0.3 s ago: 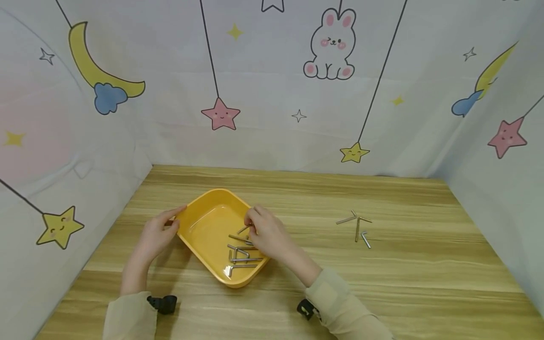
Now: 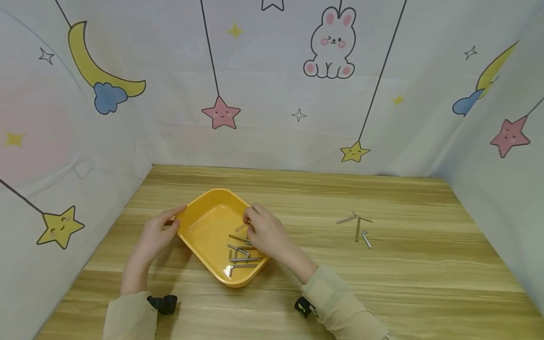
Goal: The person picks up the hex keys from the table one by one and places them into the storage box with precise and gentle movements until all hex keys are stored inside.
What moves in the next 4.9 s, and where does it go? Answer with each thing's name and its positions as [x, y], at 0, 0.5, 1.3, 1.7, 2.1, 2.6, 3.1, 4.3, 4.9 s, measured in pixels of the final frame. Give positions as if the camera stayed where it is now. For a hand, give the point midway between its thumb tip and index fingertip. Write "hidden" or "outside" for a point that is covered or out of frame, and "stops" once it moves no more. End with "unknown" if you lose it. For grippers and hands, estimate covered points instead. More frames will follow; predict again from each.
right hand: [244, 224] [246, 225] [258, 226] [266, 226] [274, 226] [286, 225] [298, 226] [328, 230] [342, 230]

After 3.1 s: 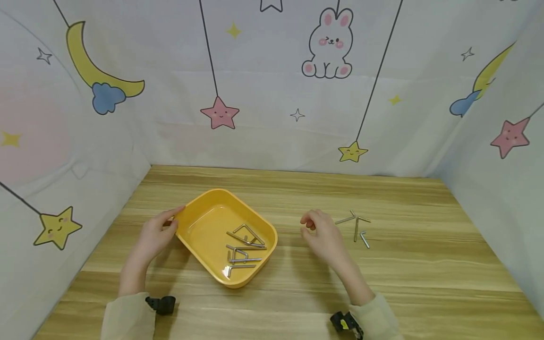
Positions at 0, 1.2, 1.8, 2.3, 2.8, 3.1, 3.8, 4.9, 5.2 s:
right hand: [296, 226] [327, 230] [341, 231] [351, 231] [354, 232] [354, 231] [354, 231] [358, 235] [357, 235]

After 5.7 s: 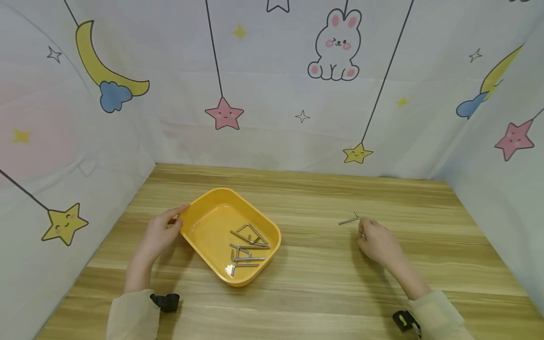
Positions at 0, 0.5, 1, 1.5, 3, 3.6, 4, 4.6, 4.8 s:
short silver hex key: [364, 234] [355, 232] [349, 230] [343, 226] [318, 223] [305, 225] [294, 228] [281, 230] [277, 233]
right hand: [356, 235] [348, 232] [341, 230] [334, 226] [310, 224] [298, 227] [288, 229] [276, 231] [272, 233]

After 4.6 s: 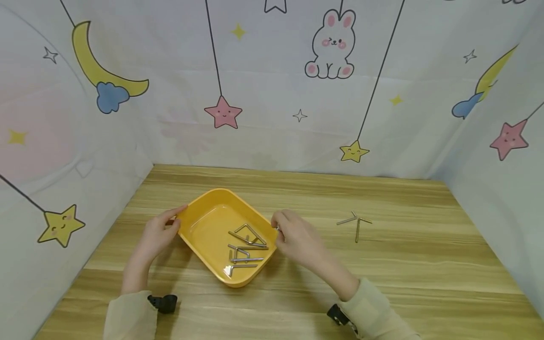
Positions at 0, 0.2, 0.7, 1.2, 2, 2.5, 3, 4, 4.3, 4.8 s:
short silver hex key: [279, 230] [275, 232] [260, 239] [248, 248] hidden hidden hidden [221, 261] stops
right hand: [274, 231] [270, 232] [256, 239] [244, 247] [234, 251] [225, 251] [221, 248] [234, 245] [242, 245] [259, 241]

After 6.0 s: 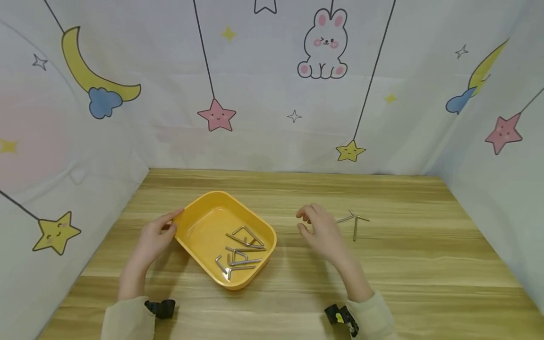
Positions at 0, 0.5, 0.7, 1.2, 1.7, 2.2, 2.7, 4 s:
right hand: [293, 221] [309, 215] [316, 213] [329, 212] [344, 214] [350, 221] [351, 228] [351, 232]

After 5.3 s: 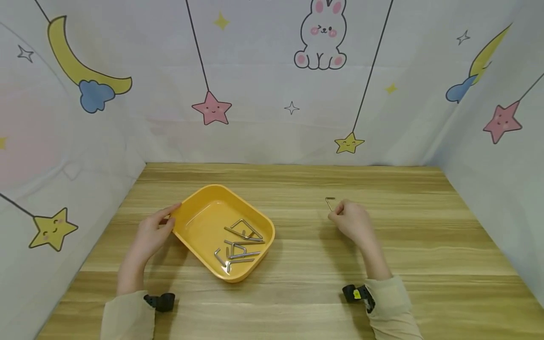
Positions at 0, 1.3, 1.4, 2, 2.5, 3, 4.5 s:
long silver hex key: [330, 206] [257, 212] [252, 215] [229, 226] [221, 235] [219, 238] [216, 242]
right hand: [329, 215] [265, 223] [259, 225] [237, 234] [229, 240] [227, 240] [239, 228]

